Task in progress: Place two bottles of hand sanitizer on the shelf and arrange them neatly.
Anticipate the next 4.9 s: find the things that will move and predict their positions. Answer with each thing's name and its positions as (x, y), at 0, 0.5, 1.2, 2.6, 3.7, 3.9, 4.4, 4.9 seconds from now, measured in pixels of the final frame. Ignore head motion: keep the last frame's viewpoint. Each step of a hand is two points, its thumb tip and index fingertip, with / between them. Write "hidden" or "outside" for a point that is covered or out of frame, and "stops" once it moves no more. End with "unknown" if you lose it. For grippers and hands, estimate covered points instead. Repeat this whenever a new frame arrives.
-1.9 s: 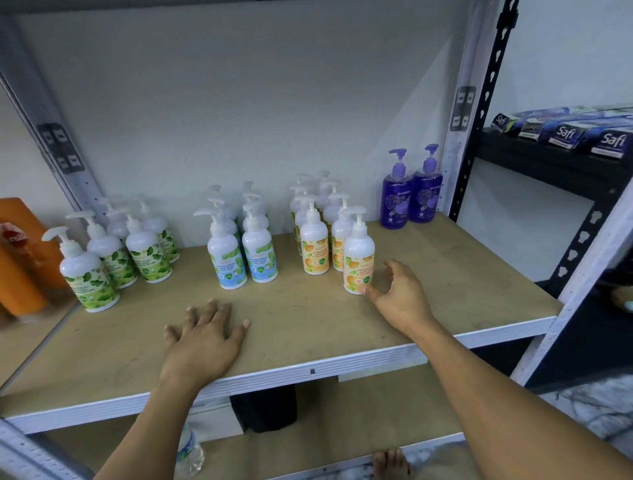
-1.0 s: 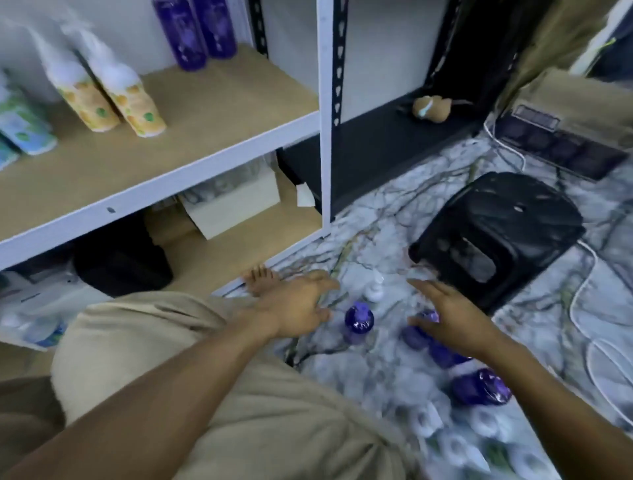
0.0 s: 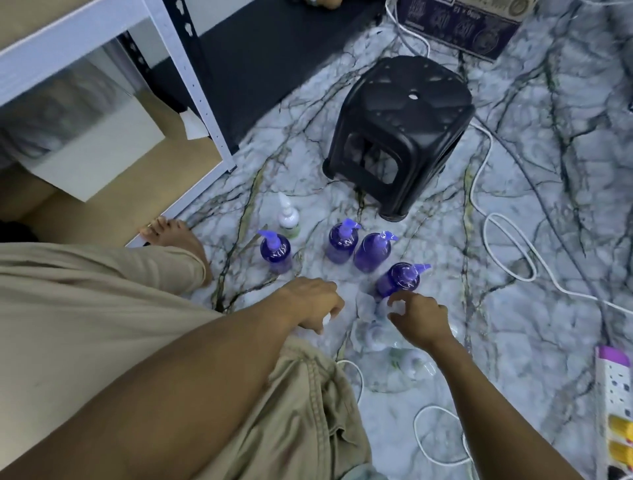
white pump bottle with orange label: (324, 319) (255, 252) outside outside outside stops
white pump bottle with blue label: (392, 311) (329, 241) outside outside outside outside outside outside
left hand: (320, 329)/(329, 314) (254, 251)/(259, 241) outside outside outside outside outside outside
right hand: (390, 311)/(390, 304) (317, 220)/(326, 206) outside outside outside outside outside outside

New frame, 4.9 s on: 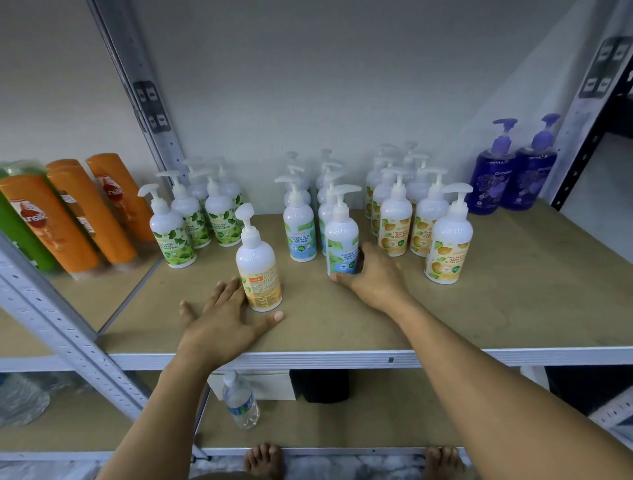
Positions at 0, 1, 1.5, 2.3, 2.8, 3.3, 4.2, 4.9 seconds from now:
white pump bottle with orange label: (258, 272) (258, 272) (258, 272) (371, 283) (409, 256) (405, 246) stops
left hand: (280, 310)/(255, 281) (280, 309)/(255, 280) (278, 301)/(250, 280) (383, 307)/(361, 276) (410, 279)/(398, 251) (411, 269)/(388, 245) (411, 269)/(389, 241) (419, 267)/(388, 244)
right hand: (329, 275)/(351, 253) (328, 273)/(350, 251) (329, 275)/(350, 251) (480, 315)/(479, 291) (488, 289)/(493, 266) stops

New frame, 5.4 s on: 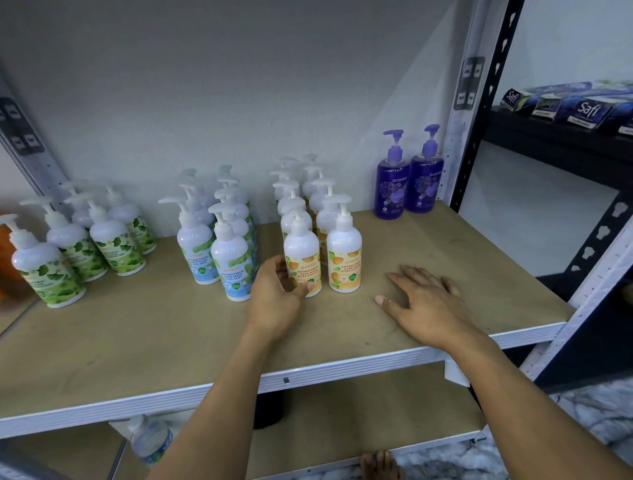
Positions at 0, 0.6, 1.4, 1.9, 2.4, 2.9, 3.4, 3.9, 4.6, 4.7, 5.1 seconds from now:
white pump bottle with blue label: hidden hidden hidden hidden outside outside outside outside (304, 430) (235, 395) (70, 347)
white pump bottle with green label: hidden hidden hidden hidden hidden hidden hidden outside (440, 439) (371, 387) (216, 333)
left hand: (311, 282)/(290, 258) (309, 285)/(288, 259) (321, 307)/(289, 285) (323, 358)/(301, 320) outside unknown
right hand: (380, 293)/(389, 269) (380, 294)/(390, 269) (380, 299)/(388, 273) (439, 390)/(434, 329) outside unknown

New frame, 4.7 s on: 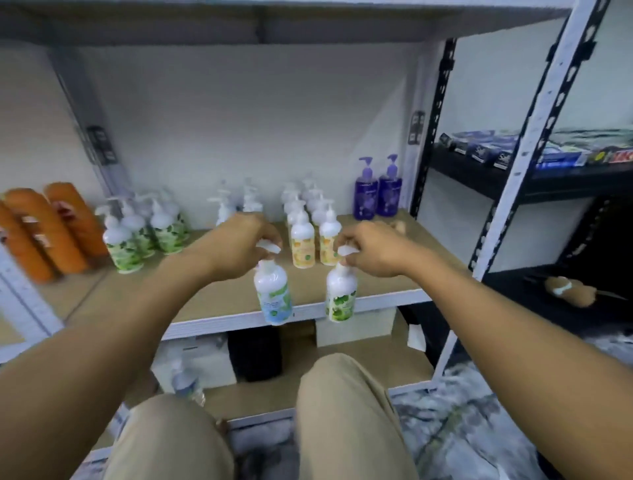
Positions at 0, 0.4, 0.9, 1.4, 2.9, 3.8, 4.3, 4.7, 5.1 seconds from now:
white pump bottle with blue label: (273, 291) (176, 268) (167, 257) (172, 256) (166, 240) stops
white pump bottle with green label: (341, 291) (254, 271) (240, 263) (243, 264) (223, 255) (225, 247) (220, 248) (217, 248) (214, 245)
left hand: (269, 252)/(279, 244) (174, 228)/(188, 227) (148, 233)/(173, 228) (199, 279)/(181, 273) (237, 272)/(221, 260) (244, 258)/(214, 250) (226, 266)/(211, 250) (228, 264)/(209, 246) (170, 261)/(163, 256)
right hand: (342, 256)/(335, 249) (253, 230)/(240, 228) (246, 223)/(222, 219) (245, 257)/(256, 235) (265, 286)/(268, 272) (265, 285)/(268, 273) (265, 284)/(268, 273) (264, 284)/(268, 272) (258, 284)/(260, 274)

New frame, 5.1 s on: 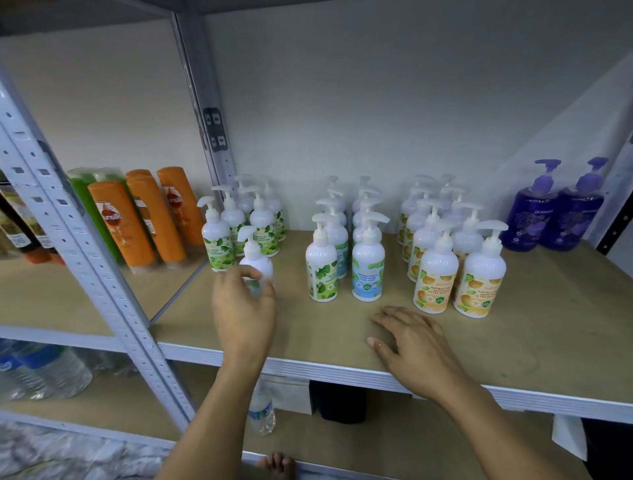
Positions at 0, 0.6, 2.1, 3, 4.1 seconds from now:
white pump bottle with blue label: (256, 272) (233, 293) (299, 285) (325, 281) (365, 287)
white pump bottle with green label: (321, 267) (319, 266) (260, 267) (255, 267) (255, 267)
left hand: (266, 280)/(259, 273) (258, 315)/(244, 290) (266, 277)/(242, 258) (326, 310)/(318, 275) (341, 262)/(316, 245)
right hand: (374, 336)/(371, 311) (311, 296)/(328, 274) (306, 320)/(315, 285) (372, 312)/(374, 290) (367, 318)/(380, 286)

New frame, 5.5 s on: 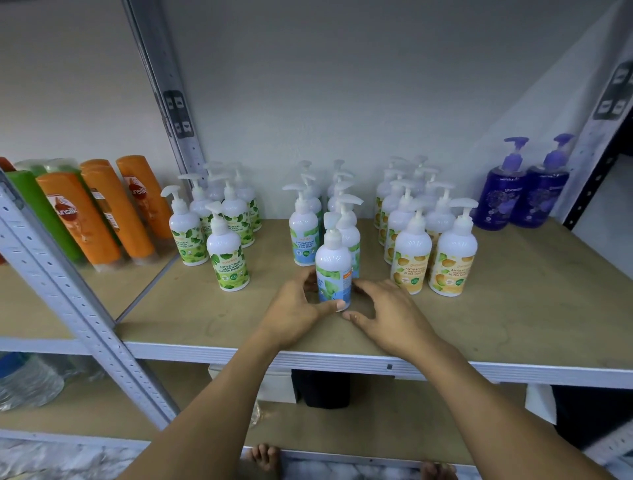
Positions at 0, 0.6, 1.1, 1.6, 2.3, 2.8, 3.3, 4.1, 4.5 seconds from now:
white pump bottle with blue label: (333, 273) (295, 259) (301, 255) stops
left hand: (344, 304)/(333, 273) (309, 282)/(285, 262) (309, 287)/(294, 263) (311, 278)/(294, 260) (314, 276)/(297, 257) (322, 272)/(295, 256) (315, 277)/(299, 261) (209, 297)/(192, 288) (190, 287)/(178, 276)
right hand: (343, 310)/(351, 277) (348, 308)/(354, 285) (347, 307)/(353, 286) (346, 307)/(351, 288) (345, 312)/(348, 287) (343, 312)/(349, 288) (342, 310)/(348, 286) (252, 316)/(260, 283) (216, 279)/(232, 251)

